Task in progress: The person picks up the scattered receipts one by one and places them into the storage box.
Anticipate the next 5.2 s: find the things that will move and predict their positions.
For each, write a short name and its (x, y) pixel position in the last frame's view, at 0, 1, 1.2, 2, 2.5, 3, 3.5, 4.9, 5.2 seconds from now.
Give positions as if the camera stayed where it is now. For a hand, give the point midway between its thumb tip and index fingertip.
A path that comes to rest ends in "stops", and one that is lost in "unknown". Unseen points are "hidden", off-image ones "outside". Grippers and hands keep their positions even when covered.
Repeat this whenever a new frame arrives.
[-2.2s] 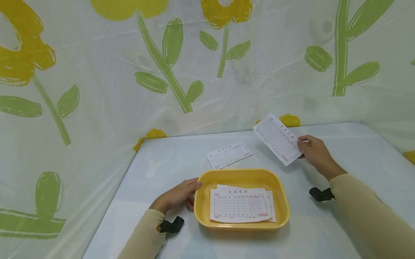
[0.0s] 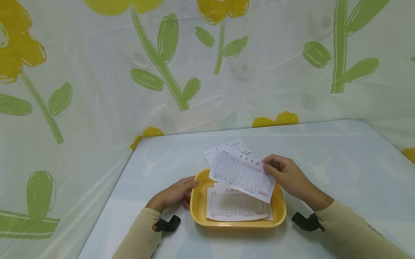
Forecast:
white paper receipt: (243, 174) (235, 189) (236, 192) (236, 197) (236, 198) (237, 198) (237, 198) (237, 200) (237, 202)
right hand: (260, 168) (252, 180) (251, 182) (250, 186) (250, 188) stops

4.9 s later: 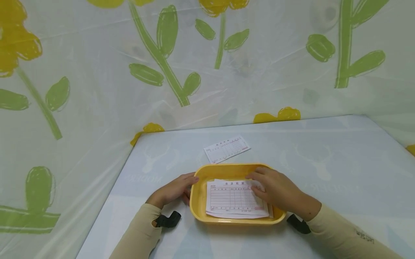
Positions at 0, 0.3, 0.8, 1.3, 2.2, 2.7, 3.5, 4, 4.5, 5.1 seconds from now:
right hand: (247, 187) (248, 186) (253, 163) (251, 151) (242, 143) (235, 143) (233, 145) (235, 146) (238, 146) (247, 145)

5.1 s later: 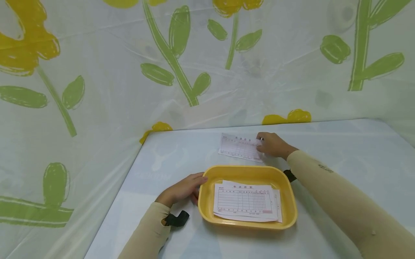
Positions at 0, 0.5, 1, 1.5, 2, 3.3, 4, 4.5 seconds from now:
white paper receipt: (241, 147) (250, 141) (253, 131) (250, 136) (249, 153) (238, 181) (239, 186) (240, 189)
right hand: (256, 146) (265, 137) (271, 131) (270, 140) (270, 154) (258, 176) (257, 179) (256, 181)

